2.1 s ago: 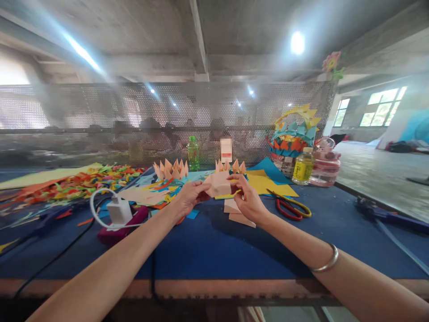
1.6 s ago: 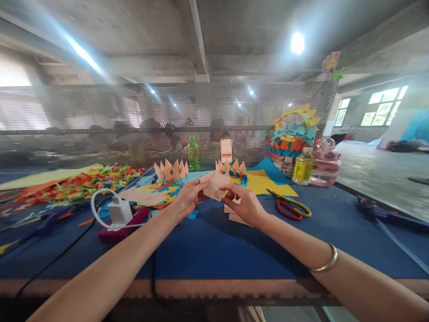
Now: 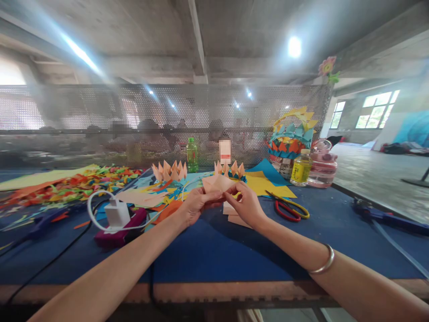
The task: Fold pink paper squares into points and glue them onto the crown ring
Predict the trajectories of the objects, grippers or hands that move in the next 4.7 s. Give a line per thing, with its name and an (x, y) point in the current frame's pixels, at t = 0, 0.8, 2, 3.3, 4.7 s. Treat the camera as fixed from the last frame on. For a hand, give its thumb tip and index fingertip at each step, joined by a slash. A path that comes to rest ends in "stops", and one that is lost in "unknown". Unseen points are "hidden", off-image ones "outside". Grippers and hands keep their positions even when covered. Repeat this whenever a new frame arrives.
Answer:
right hand: (240, 192)/(243, 196) (240, 191)/(248, 180) (238, 192)/(248, 201) (238, 194)/(244, 203) (236, 195)/(237, 201)

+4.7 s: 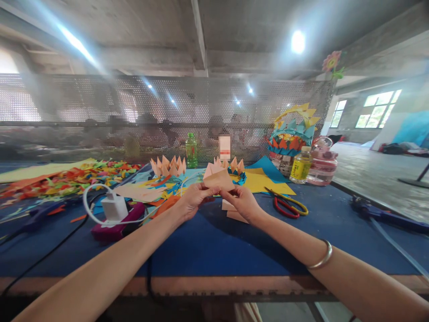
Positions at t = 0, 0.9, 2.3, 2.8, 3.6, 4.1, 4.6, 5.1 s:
left hand: (238, 186)/(235, 186) (234, 185)/(231, 186) (240, 188)/(237, 189) (239, 188)/(237, 188) (241, 189)/(238, 196) stops
right hand: (235, 190)/(236, 196) (238, 189)/(235, 189) (239, 186)/(250, 176) (238, 186)/(240, 191) (239, 187)/(239, 189) (238, 185)/(237, 190) (236, 188)/(236, 191) (237, 186)/(240, 193)

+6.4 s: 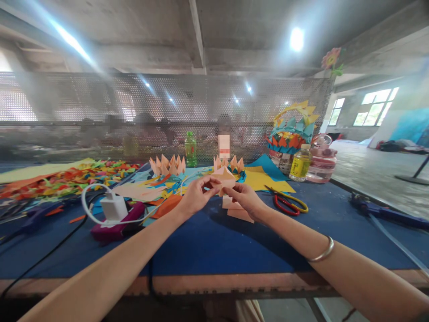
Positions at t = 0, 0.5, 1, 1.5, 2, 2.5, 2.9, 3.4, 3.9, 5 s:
left hand: (237, 188)/(236, 184) (235, 186)/(231, 186) (235, 186)/(231, 187) (235, 185)/(231, 187) (235, 185)/(231, 187) (235, 186)/(231, 187) (234, 185)/(230, 187) (234, 186)/(231, 188) (234, 186)/(231, 188) (237, 186)/(232, 193)
right hand: (238, 187)/(238, 194) (234, 191)/(238, 200) (235, 190)/(236, 201) (234, 191)/(236, 201) (233, 191)/(235, 201) (232, 192)/(235, 202) (234, 192)/(234, 200) (232, 194)/(235, 202) (232, 194)/(240, 203) (232, 191)/(241, 202)

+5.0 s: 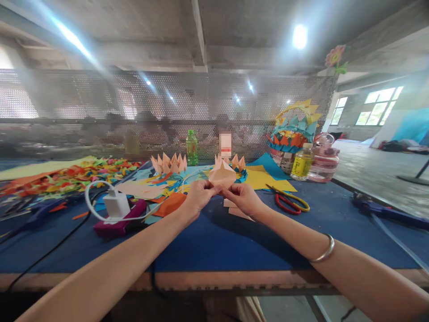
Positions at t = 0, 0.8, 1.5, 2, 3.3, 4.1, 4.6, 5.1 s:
folded pink paper square: (222, 176) (222, 174) (218, 190) (218, 181) (220, 179) (222, 186) (221, 193) (227, 211)
left hand: (239, 184)/(234, 191) (231, 174)/(230, 186) (233, 173)/(232, 178) (230, 178)/(225, 180) (230, 177)/(229, 182) (238, 189)/(231, 194) (240, 196)/(233, 199) (235, 211)/(240, 213)
right hand: (234, 189)/(242, 200) (235, 188)/(238, 198) (235, 206)/(240, 211) (244, 181)/(244, 188) (245, 179)/(242, 182) (247, 178)/(244, 182) (247, 196)/(237, 192) (247, 211)/(246, 217)

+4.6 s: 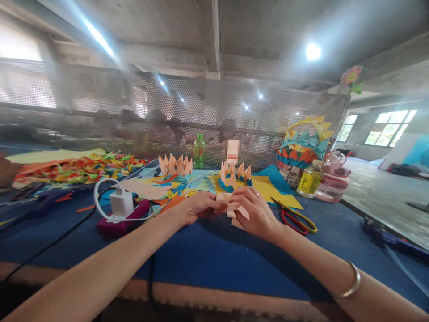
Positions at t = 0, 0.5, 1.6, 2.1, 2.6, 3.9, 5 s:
folded pink paper square: (227, 200) (231, 220) (232, 220) (232, 221) (232, 220) (235, 221) (236, 232)
left hand: (246, 207)/(238, 208) (240, 221)/(245, 224) (237, 228)/(241, 234) (237, 227)/(242, 229) (238, 226)/(245, 228) (239, 232)/(239, 238) (234, 228)/(245, 237)
right hand: (253, 207)/(243, 202) (252, 223)/(250, 229) (249, 230)/(250, 234) (250, 228)/(253, 233) (249, 228)/(253, 232) (259, 223)/(258, 219) (251, 216)/(246, 215)

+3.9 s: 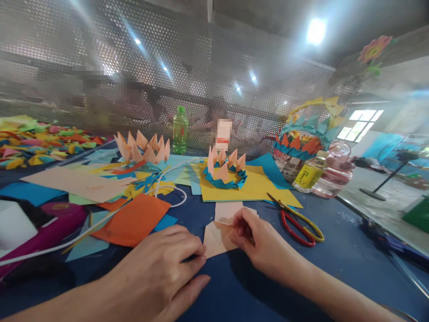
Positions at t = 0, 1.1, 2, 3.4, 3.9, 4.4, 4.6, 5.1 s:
folded pink paper square: (219, 239) (220, 259) (214, 250) (215, 250) (214, 249) (213, 248) (213, 247) (208, 246)
left hand: (224, 271)/(224, 272) (217, 257)/(233, 271) (225, 262)/(245, 255) (223, 256)/(237, 257) (222, 245)/(223, 263) (223, 259)/(219, 270) (227, 251)/(218, 269) (214, 260)/(207, 263)
right hand: (252, 236)/(251, 231) (242, 228)/(235, 227) (238, 251)/(236, 250) (240, 254)/(244, 252) (242, 249)/(248, 256) (241, 251)/(246, 256) (242, 250)/(248, 255) (242, 251)/(249, 256)

